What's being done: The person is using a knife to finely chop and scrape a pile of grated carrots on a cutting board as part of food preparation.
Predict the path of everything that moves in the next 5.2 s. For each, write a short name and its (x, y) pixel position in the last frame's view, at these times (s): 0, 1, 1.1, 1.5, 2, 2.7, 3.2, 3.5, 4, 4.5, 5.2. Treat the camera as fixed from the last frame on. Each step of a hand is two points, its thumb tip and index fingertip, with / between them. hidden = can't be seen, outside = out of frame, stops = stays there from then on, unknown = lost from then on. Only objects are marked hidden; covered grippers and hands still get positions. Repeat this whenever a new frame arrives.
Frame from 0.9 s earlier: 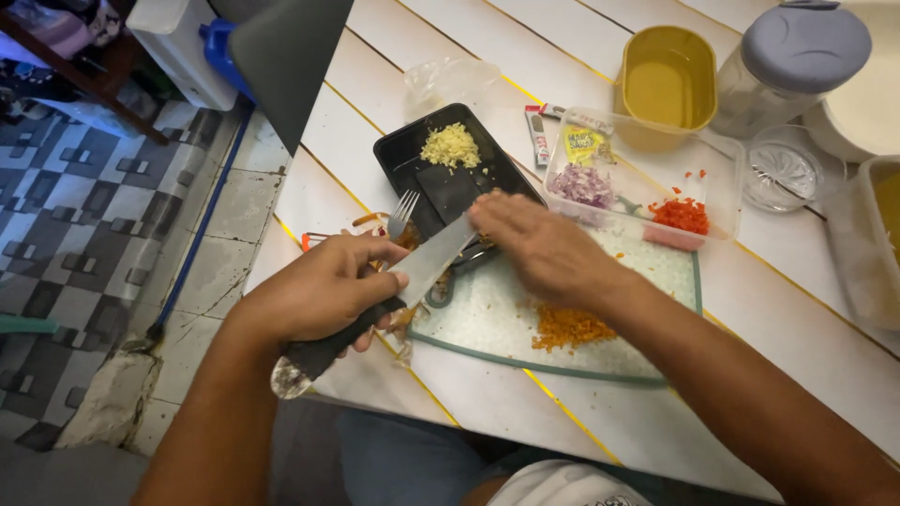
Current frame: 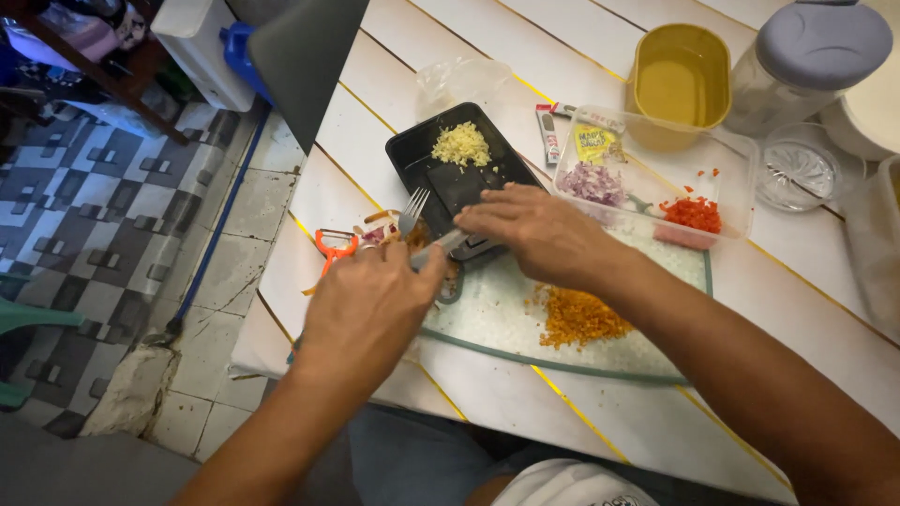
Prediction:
kitchen knife with black handle: (415, 263) (464, 339) (474, 335) (477, 331) (500, 350) (539, 368) (545, 360) (544, 361) (544, 373) (545, 372) (536, 380)
pile of chopped carrots: (581, 315) (581, 315) (581, 315) (581, 315) (584, 299) (591, 308) (605, 298) (598, 302) (584, 293) (591, 294) (596, 315)
left hand: (406, 275)/(428, 260) (460, 371)/(455, 336) (474, 365)/(474, 331) (475, 367)/(469, 328) (494, 394)/(489, 349) (548, 405)/(531, 365) (554, 393)/(536, 354) (549, 392)/(533, 356) (551, 393)/(536, 358) (550, 394)/(531, 357) (542, 402)/(535, 365)
right hand: (498, 224)/(454, 222) (544, 259)/(533, 243) (546, 267)/(536, 268) (563, 253)/(540, 235) (598, 275)/(584, 250) (572, 351)/(556, 274) (597, 344)/(596, 267) (575, 354)/(570, 270) (568, 324)/(558, 296) (584, 321)/(568, 286) (589, 303)/(556, 301)

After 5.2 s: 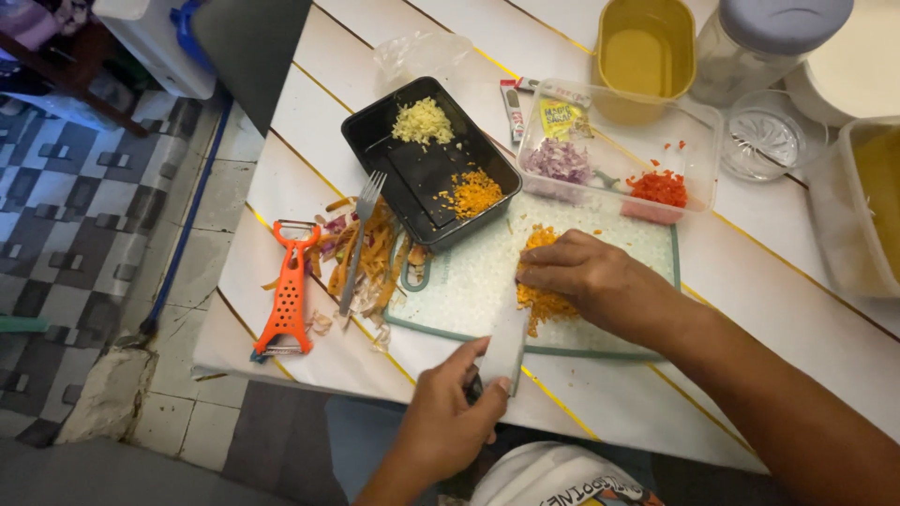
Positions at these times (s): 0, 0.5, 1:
kitchen knife with black handle: (499, 358) (408, 295) (403, 270)
small scoop of chopped carrots: hidden (456, 203) (458, 175)
left hand: (505, 380)/(500, 343) (416, 296)/(423, 263) (416, 263)/(419, 268)
right hand: (550, 278)/(517, 277) (466, 196)/(450, 194) (500, 229)/(429, 204)

